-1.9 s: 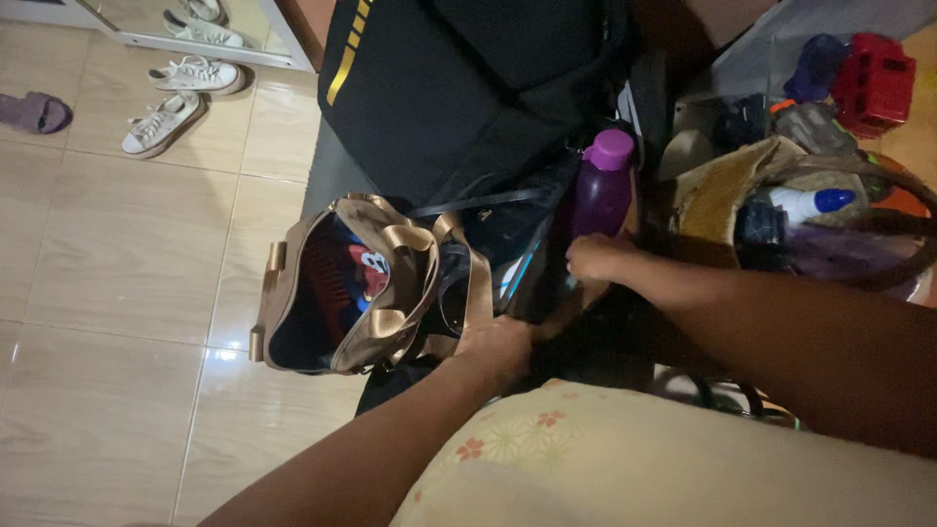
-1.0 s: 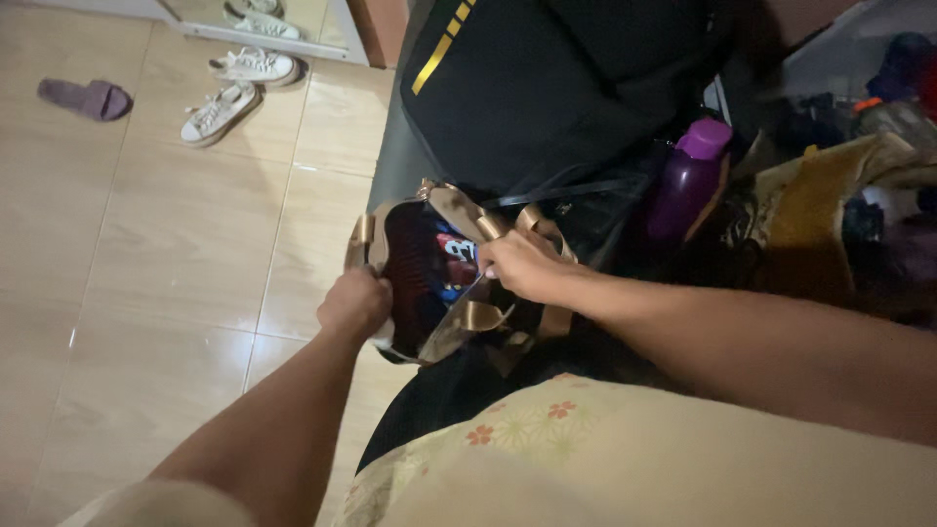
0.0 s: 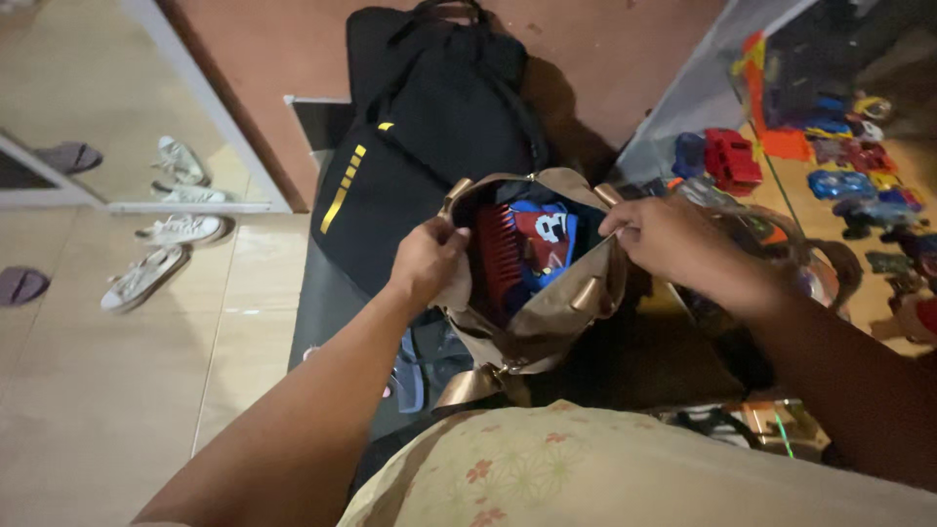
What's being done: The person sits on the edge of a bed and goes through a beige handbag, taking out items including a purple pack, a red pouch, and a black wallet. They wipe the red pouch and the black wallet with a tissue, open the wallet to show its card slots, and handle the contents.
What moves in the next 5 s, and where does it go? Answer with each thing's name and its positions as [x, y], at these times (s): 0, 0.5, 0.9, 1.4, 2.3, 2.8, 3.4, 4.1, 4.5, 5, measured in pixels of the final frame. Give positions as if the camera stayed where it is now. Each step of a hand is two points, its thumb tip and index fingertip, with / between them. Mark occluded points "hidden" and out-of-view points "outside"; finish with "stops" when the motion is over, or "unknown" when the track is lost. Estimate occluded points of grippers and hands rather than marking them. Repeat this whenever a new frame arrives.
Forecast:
beige handbag: [530, 271] [542, 277] [542, 279] [563, 287] [563, 293] [552, 289] [543, 281] [530, 291] [540, 282] [545, 285]
crumpled white tissue: [455, 283] [439, 284] [471, 306] [476, 306] [465, 331] [513, 408] [497, 408] hidden hidden hidden
blue and red printed cloth: [543, 242] [566, 225] [576, 234] [563, 254] stops
left hand: [461, 234]/[454, 239] [444, 234]/[434, 237] [474, 250]/[462, 244] [473, 253]/[463, 257] [470, 295]/[455, 297] [532, 352]/[510, 360] [501, 354]/[489, 359] [525, 407]/[507, 383] [580, 260]/[530, 259] [571, 273]/[552, 273]
right hand: [618, 232]/[606, 227] [546, 276]/[517, 271] [513, 263]/[491, 235] [507, 289]/[492, 281] [555, 250]/[558, 249] [548, 248]/[549, 242] [538, 313]/[533, 271] [540, 284]/[538, 272] [615, 288]/[604, 260] [624, 270]/[622, 268]

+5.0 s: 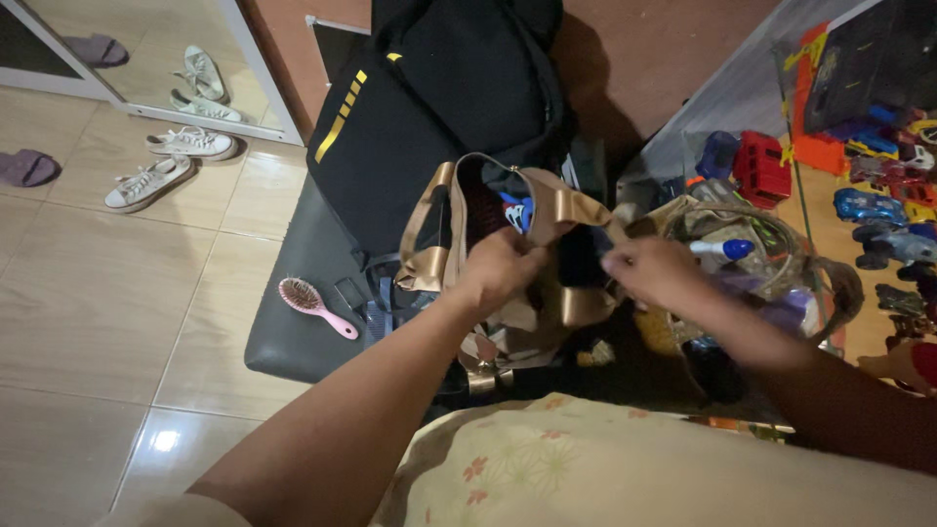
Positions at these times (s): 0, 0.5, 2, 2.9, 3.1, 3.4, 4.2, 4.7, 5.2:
beige handbag: [520, 261] [512, 270] [530, 296] [551, 309] [548, 309] [545, 311] [521, 300] [512, 269] [516, 273]
crumpled white tissue: hidden hidden [527, 300] [543, 324] [537, 325] [548, 331] [494, 282] hidden hidden
left hand: [546, 252]/[529, 250] [575, 243]/[558, 277] [561, 235]/[542, 225] [523, 245]/[535, 284] [518, 254]/[532, 292] [528, 251]/[539, 281] [491, 213]/[507, 229] [544, 288]/[540, 278] [539, 330]/[528, 317]
right hand: [606, 260]/[605, 258] [561, 230]/[535, 244] [542, 211]/[540, 220] [526, 228]/[532, 227] [520, 238]/[510, 225] [524, 242]/[513, 252] [562, 270]/[564, 217] [590, 209]/[593, 199] [572, 337]/[555, 323]

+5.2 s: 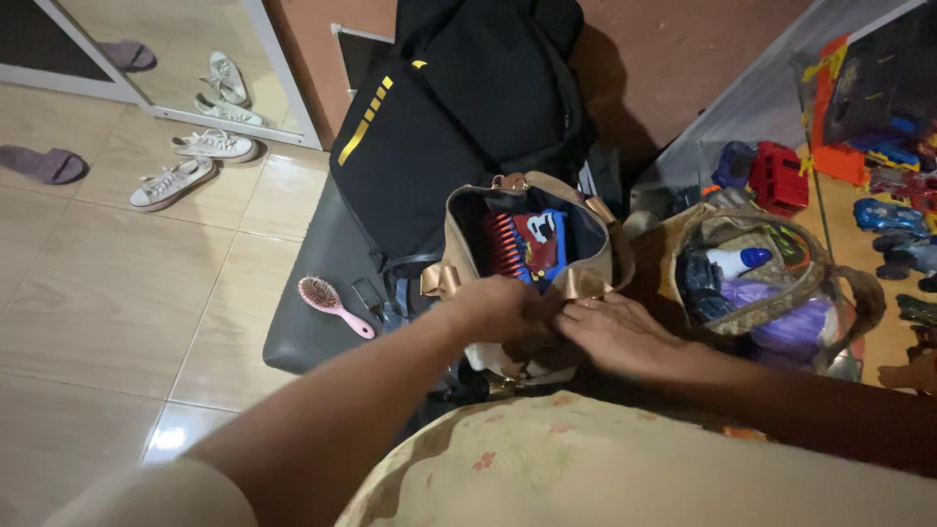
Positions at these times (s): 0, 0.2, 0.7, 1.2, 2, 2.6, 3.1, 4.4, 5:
beige handbag: [527, 275] [518, 265] [536, 272] [522, 292] [526, 290] [528, 300] [525, 288] [527, 298] [524, 282]
purple tissue pack: hidden hidden hidden hidden hidden hidden hidden [567, 216] [634, 203]
blue and red printed cloth: [542, 242] [542, 242] [542, 242] [542, 242] [540, 272] [513, 245] [521, 240] [334, 300] [334, 300]
left hand: [549, 332]/[538, 319] [586, 305]/[587, 290] [604, 333]/[600, 319] [481, 277]/[463, 283] [475, 268]/[470, 272] [513, 271]/[478, 226] [533, 270]/[572, 242] [453, 228]/[409, 245] [427, 240]/[445, 270]
right hand: [582, 340]/[565, 326] [575, 379]/[574, 374] [567, 394]/[579, 393] [502, 270]/[499, 255] [525, 256]/[523, 237] [536, 215]/[520, 254] [560, 230]/[545, 240] [604, 202]/[565, 210] [671, 162]/[633, 189]

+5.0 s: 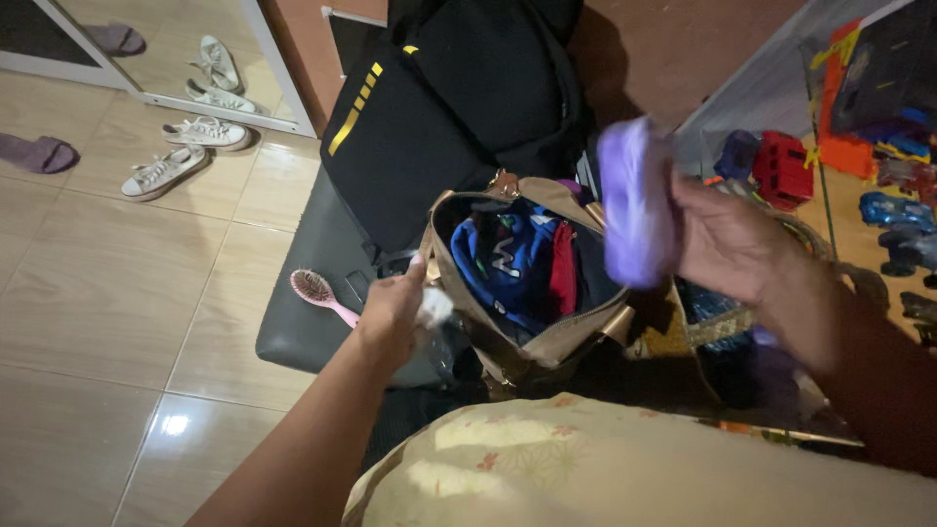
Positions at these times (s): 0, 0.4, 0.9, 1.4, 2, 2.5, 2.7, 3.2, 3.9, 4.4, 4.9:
beige handbag: [524, 281] [525, 283] [334, 297] [320, 315] [335, 295] stops
purple tissue pack: [637, 202] [610, 325] [430, 342] [431, 293] [538, 280] [542, 269] [551, 278] [592, 269] [563, 269] [575, 301] [518, 281]
crumpled white tissue: [433, 307] [456, 325] [347, 356] [251, 382] [406, 302] [415, 312] [418, 315] [424, 321] hidden hidden hidden
black handbag: hidden hidden [503, 267] [503, 267] [503, 267] [508, 327] [511, 319] [498, 297] [490, 291] [495, 288] [489, 296]
left hand: [425, 240]/[444, 270] [474, 267]/[461, 279] [296, 273]/[294, 284] [279, 348]/[280, 332] [448, 240]/[442, 257] [491, 254]/[475, 269] [497, 314]/[467, 278] [440, 269]/[425, 279] [480, 355]/[480, 355] [464, 301]/[454, 292] [439, 300]/[438, 315]
right hand: [675, 161]/[635, 188] [590, 271]/[602, 279] [383, 286]/[385, 305] [416, 268]/[405, 287] [489, 255]/[432, 277] [557, 280]/[542, 275] [572, 287]/[564, 276] [593, 262]/[591, 267] [564, 259]/[571, 239] [586, 297]/[583, 279] [519, 309]/[520, 282]

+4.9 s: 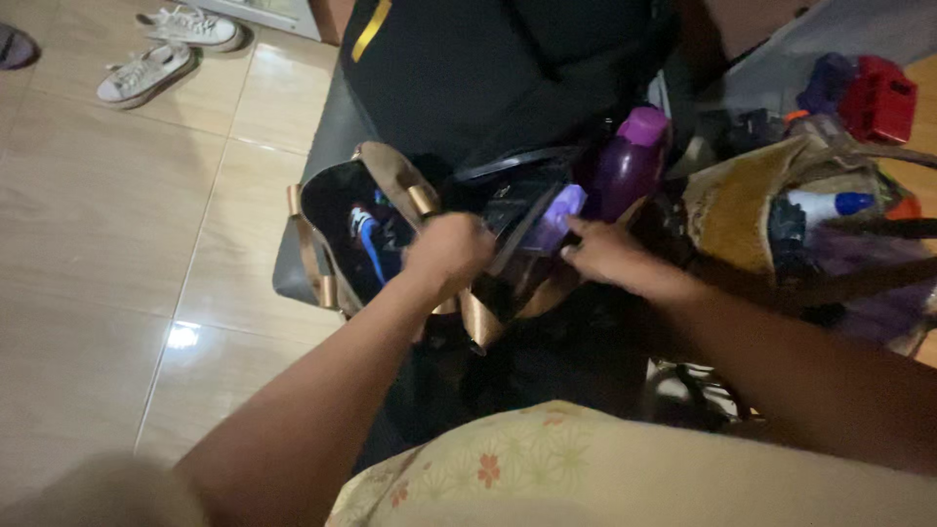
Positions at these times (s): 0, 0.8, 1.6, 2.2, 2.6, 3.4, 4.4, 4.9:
beige handbag: [363, 234] [347, 234] [335, 230] [377, 245] stops
glossy red pouch: hidden [375, 242] [349, 237] [358, 119] [490, 104] outside outside outside
crumpled white tissue: hidden hidden hidden hidden hidden hidden outside [700, 16]
blue and red printed cloth: [366, 237] [330, 211] [312, 210] [340, 242] [340, 242] hidden hidden hidden
left hand: [483, 240]/[479, 256] [323, 258]/[323, 254] [336, 256]/[339, 252] outside/[392, 57] outside outside outside outside
right hand: [567, 253]/[568, 222] [426, 271]/[438, 271] [362, 251]/[378, 256] [440, 115]/[407, 135] outside outside outside outside

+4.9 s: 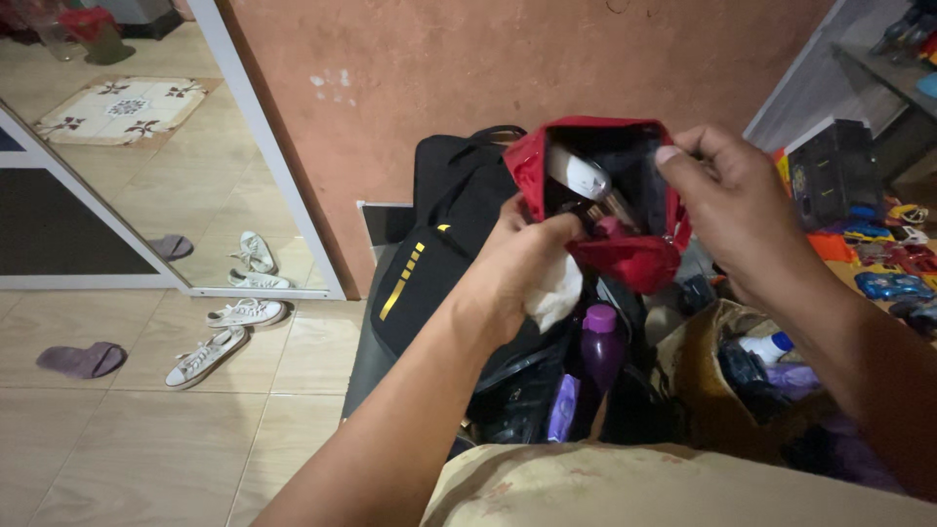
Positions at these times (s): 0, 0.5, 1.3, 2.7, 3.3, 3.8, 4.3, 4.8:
glossy red pouch: [603, 198] [614, 189] [586, 189] [579, 165] [539, 134] [526, 160] [525, 159] [512, 148]
crumpled white tissue: [555, 293] [557, 280] [555, 348] [576, 298] [694, 129] [633, 164] [605, 206] [619, 191]
left hand: [576, 223]/[567, 198] [581, 219]/[583, 221] [605, 254]/[618, 255] [592, 186]/[609, 205] [524, 134]/[562, 141] [528, 143]/[546, 167] [527, 145]/[583, 164] [536, 141]/[572, 139]
right hand: [663, 150]/[651, 162] [656, 136]/[657, 126] [643, 152]/[612, 169] [676, 126]/[656, 136] [682, 119]/[682, 102] [626, 175]/[621, 156] [634, 198]/[617, 178] [631, 175]/[622, 161]

